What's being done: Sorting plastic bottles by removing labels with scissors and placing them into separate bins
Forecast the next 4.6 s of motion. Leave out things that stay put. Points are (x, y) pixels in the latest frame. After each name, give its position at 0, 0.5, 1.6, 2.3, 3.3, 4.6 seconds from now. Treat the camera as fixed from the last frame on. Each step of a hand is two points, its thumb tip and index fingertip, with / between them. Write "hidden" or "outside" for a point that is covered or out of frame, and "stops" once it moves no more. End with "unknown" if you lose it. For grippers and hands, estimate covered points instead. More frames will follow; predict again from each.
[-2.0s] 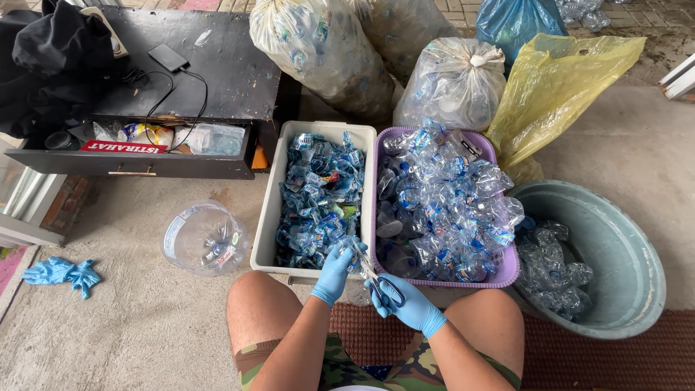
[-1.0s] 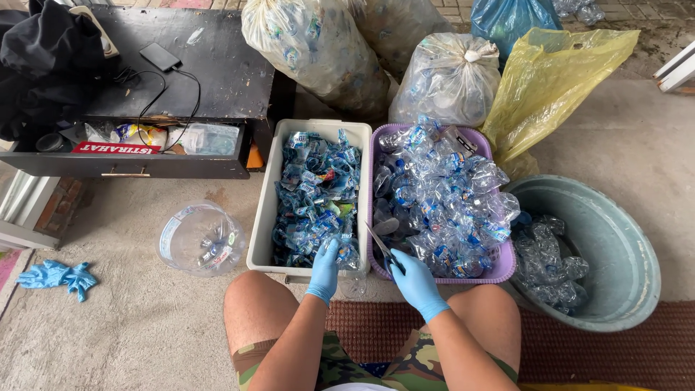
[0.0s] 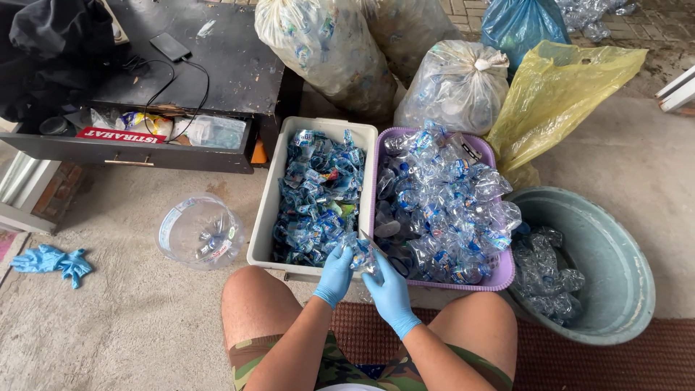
crumpled clear plastic bottle: (362, 257) (367, 265) (514, 255) (569, 292) hidden hidden
crumpled clear plastic bottle: hidden hidden hidden hidden (458, 212) (350, 276)
left hand: (352, 247)/(357, 238) (351, 249)/(350, 248) (355, 264)/(352, 258) (355, 262)/(350, 257) (356, 266)/(353, 261) (340, 249)/(364, 249)
right hand: (364, 274)/(372, 248) (373, 269)/(367, 259) (518, 253)/(520, 243) (578, 296)/(572, 295) (450, 224)/(470, 207) (371, 284)/(359, 279)

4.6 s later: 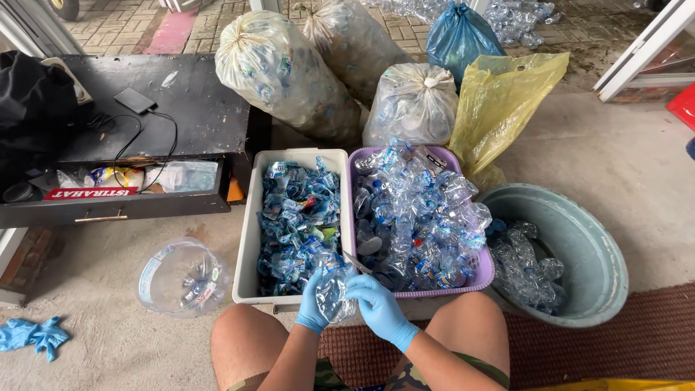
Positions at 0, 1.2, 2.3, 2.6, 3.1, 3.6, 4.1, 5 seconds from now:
blue-handled scissors: (361, 267) (361, 267) (361, 267) (365, 272) (362, 273) (350, 302) (350, 298) (363, 271)
crumpled clear plastic bottle: (335, 291) (337, 293) (340, 286) (329, 285) (327, 284) (323, 281) (329, 285) (327, 285)
blue plastic bottle label: (331, 272) (333, 280) (336, 269) (321, 263) (321, 265) (315, 259) (324, 264) (320, 268)
left hand: (323, 268)/(346, 265) (321, 260)/(331, 260) (324, 265)/(340, 260) (309, 256)/(324, 259) (305, 257)/(317, 262) (310, 263)/(313, 254) (324, 269)/(322, 255) (310, 264)/(305, 260)
right hand: (357, 296)/(344, 293) (336, 322)/(347, 308) (342, 303)/(348, 292) (374, 285)/(375, 269) (369, 291)/(367, 270) (353, 303)/(345, 312) (353, 299)/(345, 306) (369, 287)/(370, 273)

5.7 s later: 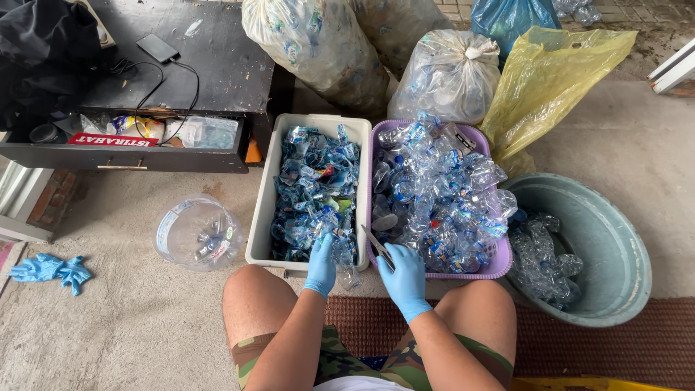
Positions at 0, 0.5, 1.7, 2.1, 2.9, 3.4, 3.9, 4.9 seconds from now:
crumpled clear plastic bottle: (344, 256) (353, 256) (368, 244) (450, 225) (568, 279) hidden hidden hidden
left hand: (331, 231)/(326, 225) (341, 230)/(343, 227) (353, 256)/(346, 255) (349, 256)/(345, 257) (348, 253)/(346, 248) (349, 254)/(348, 251) stops
right hand: (379, 258)/(384, 245) (352, 279)/(363, 244) (376, 254)/(377, 237) (456, 234)/(460, 221) (578, 270)/(571, 272) (554, 260)/(557, 262) (408, 254)/(413, 236) (404, 228)/(425, 209)

